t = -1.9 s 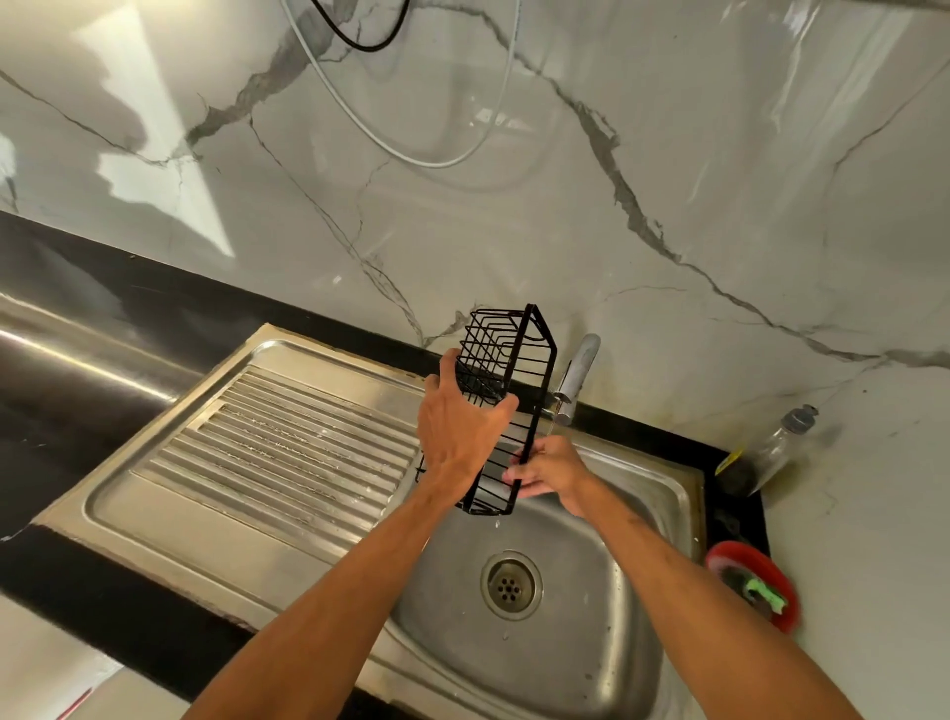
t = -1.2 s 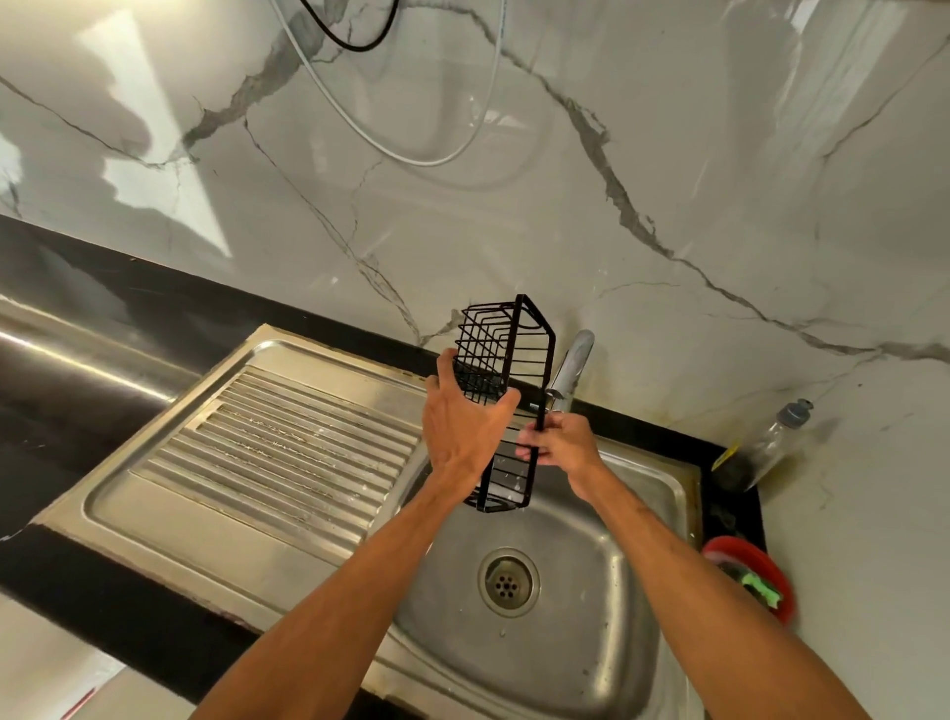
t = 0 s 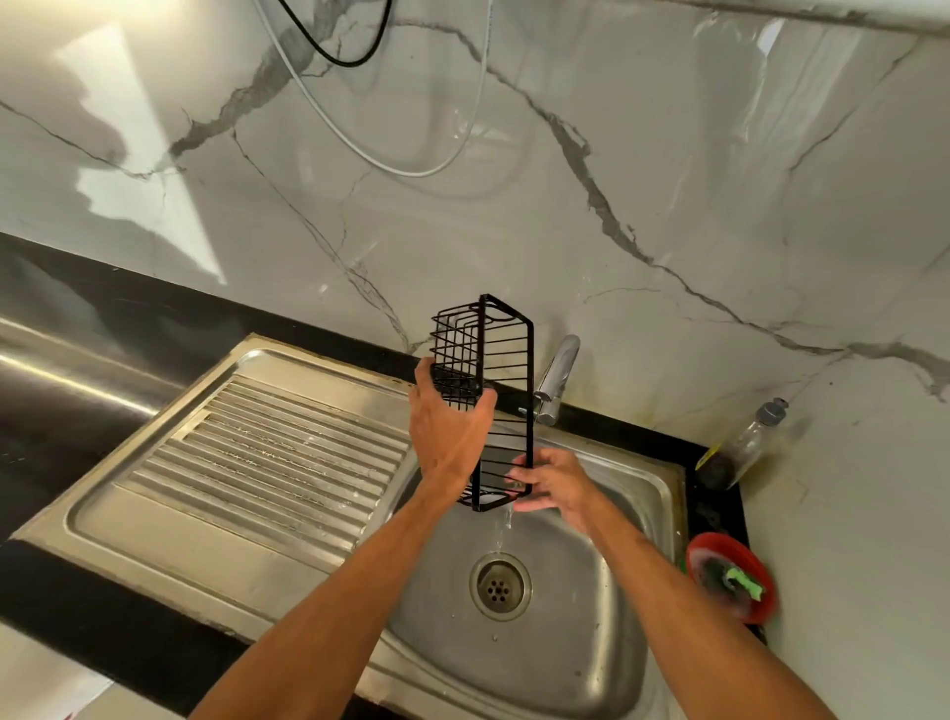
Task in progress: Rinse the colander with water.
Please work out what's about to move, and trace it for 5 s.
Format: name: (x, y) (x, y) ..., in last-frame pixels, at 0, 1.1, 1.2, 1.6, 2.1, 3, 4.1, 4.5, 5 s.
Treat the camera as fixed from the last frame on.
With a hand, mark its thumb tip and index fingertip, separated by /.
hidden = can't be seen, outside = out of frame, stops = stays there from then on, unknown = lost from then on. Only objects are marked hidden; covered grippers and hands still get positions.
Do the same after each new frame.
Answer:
black wire basket colander: (484, 401) (470, 385) (457, 393) (466, 392) (470, 389) (459, 420) (479, 422) (481, 416) (494, 406)
left hand: (490, 390)/(432, 356) (425, 369)/(406, 324) (418, 372)/(400, 325) (419, 377)/(399, 333) (422, 388)/(390, 345) (424, 429)/(382, 367) (461, 439)/(442, 392) (468, 430)/(441, 385) (489, 426)/(453, 385)
right hand: (515, 479)/(516, 467) (532, 414)/(530, 413) (514, 427)/(512, 427) (523, 436)/(523, 432) (511, 460)/(509, 454) (533, 428)/(532, 415) (519, 440)/(525, 434) (499, 457)/(504, 446) (509, 457)/(515, 444)

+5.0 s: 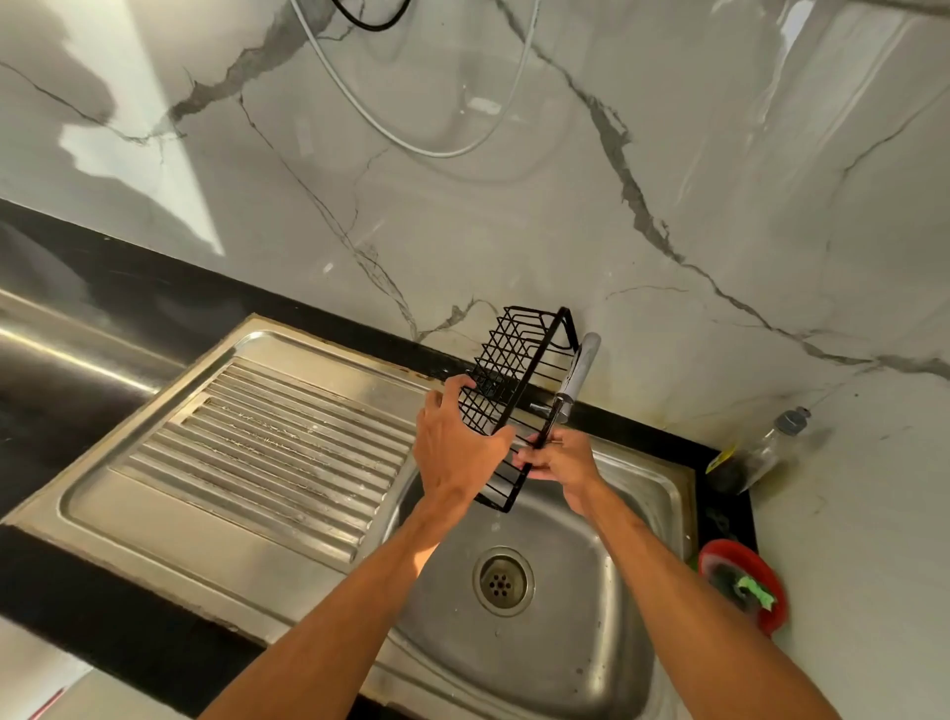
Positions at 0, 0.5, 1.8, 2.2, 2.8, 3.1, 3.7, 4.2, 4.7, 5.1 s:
black wire basket colander: (512, 404) (516, 394) (508, 433) (550, 448) (553, 474) (544, 480) (532, 461) (517, 432) (507, 398) (494, 393)
left hand: (509, 426)/(472, 382) (513, 421)/(475, 376) (462, 457)/(456, 435) (511, 463)/(488, 419) (507, 482)/(495, 441) (495, 487)/(483, 444) (491, 475)/(473, 420) (480, 449)/(463, 398) (473, 435)/(444, 379) (485, 448)/(433, 391)
right hand: (524, 456)/(529, 442) (527, 450)/(530, 443) (555, 464)/(585, 409) (508, 443)/(536, 407) (503, 451)/(536, 409) (495, 455)/(516, 414) (490, 485)/(507, 433) (496, 482)/(517, 449) (509, 476)/(510, 467) (530, 468)/(523, 465)

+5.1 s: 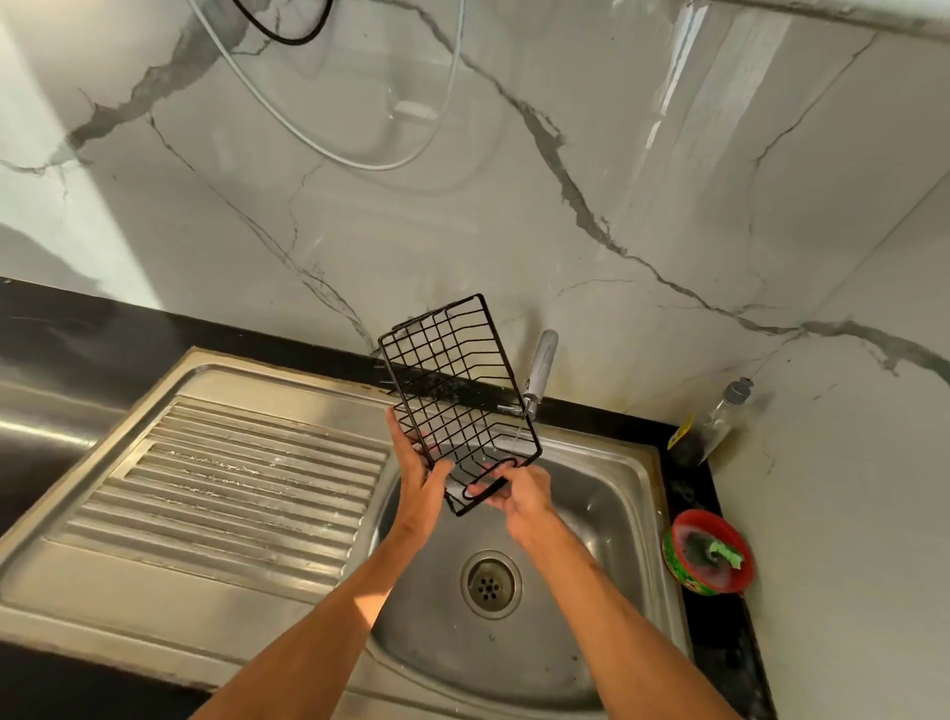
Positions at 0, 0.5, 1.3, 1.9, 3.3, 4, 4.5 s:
black wire basket colander: (459, 402) (464, 401) (469, 409) (472, 414) (466, 445) (501, 439) (504, 439)
left hand: (457, 459)/(397, 409) (448, 416)/(418, 379) (437, 409)/(416, 378) (425, 411)/(412, 385) (392, 431)/(391, 407) (424, 430)/(425, 399) (430, 437)/(428, 400)
right hand: (503, 471)/(496, 469) (517, 444)/(533, 416) (480, 494)/(473, 469) (472, 514)/(455, 493) (519, 476)/(524, 439) (500, 474)/(498, 462) (467, 485)/(473, 470)

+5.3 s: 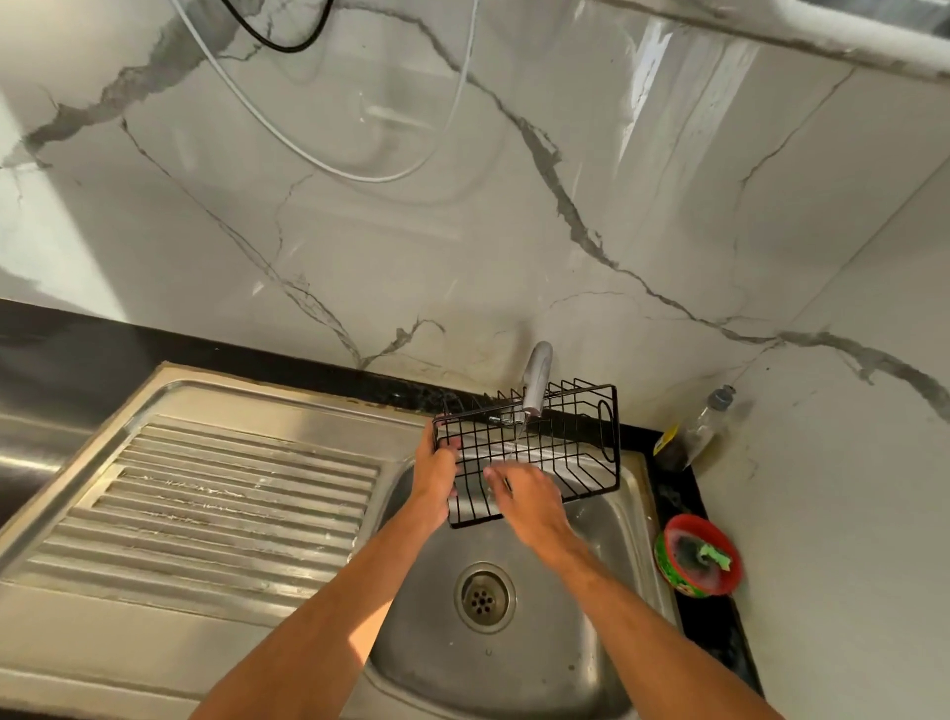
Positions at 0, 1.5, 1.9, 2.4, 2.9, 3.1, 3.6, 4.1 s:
black wire basket colander: (527, 451) (482, 443) (467, 444) (449, 454) (488, 493) (494, 493) (470, 463) (468, 431)
left hand: (452, 451)/(455, 421) (411, 437)/(408, 408) (392, 437)/(386, 408) (380, 482)/(377, 441) (448, 547)/(398, 530) (470, 523)/(422, 472) (430, 458)/(425, 428) (431, 439)/(420, 410)
right hand: (485, 473)/(487, 477) (480, 483)/(477, 466) (492, 483)/(508, 507) (512, 482)/(526, 462) (537, 502)/(536, 483) (543, 479)/(540, 458) (481, 513)/(480, 478) (477, 503)/(489, 479)

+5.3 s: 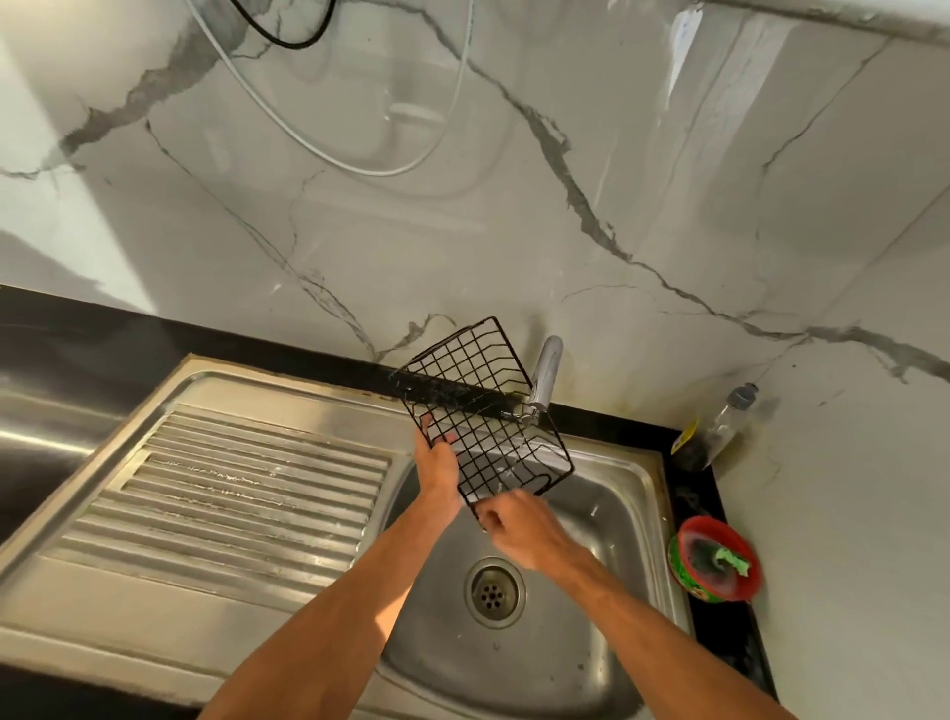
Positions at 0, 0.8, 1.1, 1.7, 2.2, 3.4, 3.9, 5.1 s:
black wire basket colander: (481, 417) (473, 428) (472, 447) (508, 449) (533, 445) (518, 475) (489, 507) (504, 490)
left hand: (446, 445)/(433, 412) (474, 470)/(452, 462) (418, 475)/(377, 437) (433, 452)/(435, 414) (456, 440)/(460, 408) (464, 459)/(451, 429) (490, 580)/(471, 506) (509, 470)/(482, 453)
right hand: (490, 515)/(474, 515) (543, 477)/(543, 454) (554, 465)/(552, 438) (498, 500)/(511, 490) (510, 472)/(509, 466) (551, 473)/(532, 467) (536, 483)/(529, 475) (517, 455)/(531, 413)

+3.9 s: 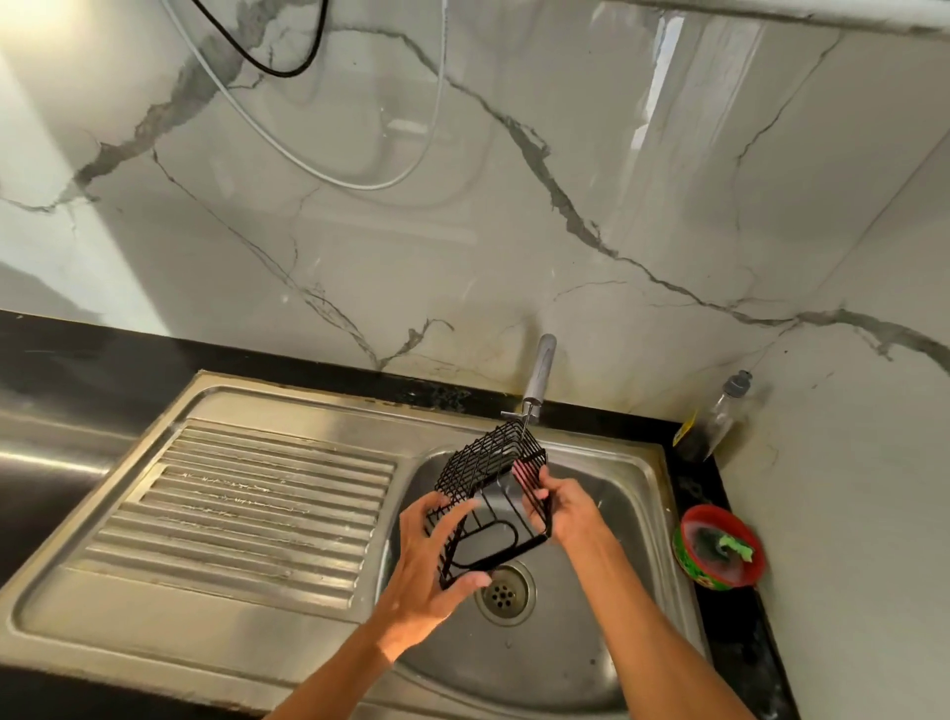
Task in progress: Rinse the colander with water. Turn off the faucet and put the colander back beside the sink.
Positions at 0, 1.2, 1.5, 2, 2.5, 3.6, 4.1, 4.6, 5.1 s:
black wire basket colander: (491, 500) (506, 484) (510, 485) (514, 488) (496, 472) (453, 505) (466, 485) (466, 503) (386, 519)
left hand: (493, 569)/(473, 498) (510, 463)/(484, 449) (510, 464)/(481, 448) (495, 454)/(488, 432) (500, 454)/(471, 446) (427, 486)/(412, 464) (445, 458)/(432, 448) (447, 474)/(435, 465) (357, 480)/(342, 452)
right hand: (538, 477)/(530, 469) (517, 449)/(529, 408) (517, 449)/(520, 410) (477, 468)/(474, 428) (515, 491)/(524, 446) (522, 432)/(521, 408) (520, 409)/(529, 395) (539, 455)/(535, 460) (430, 472)/(456, 442)

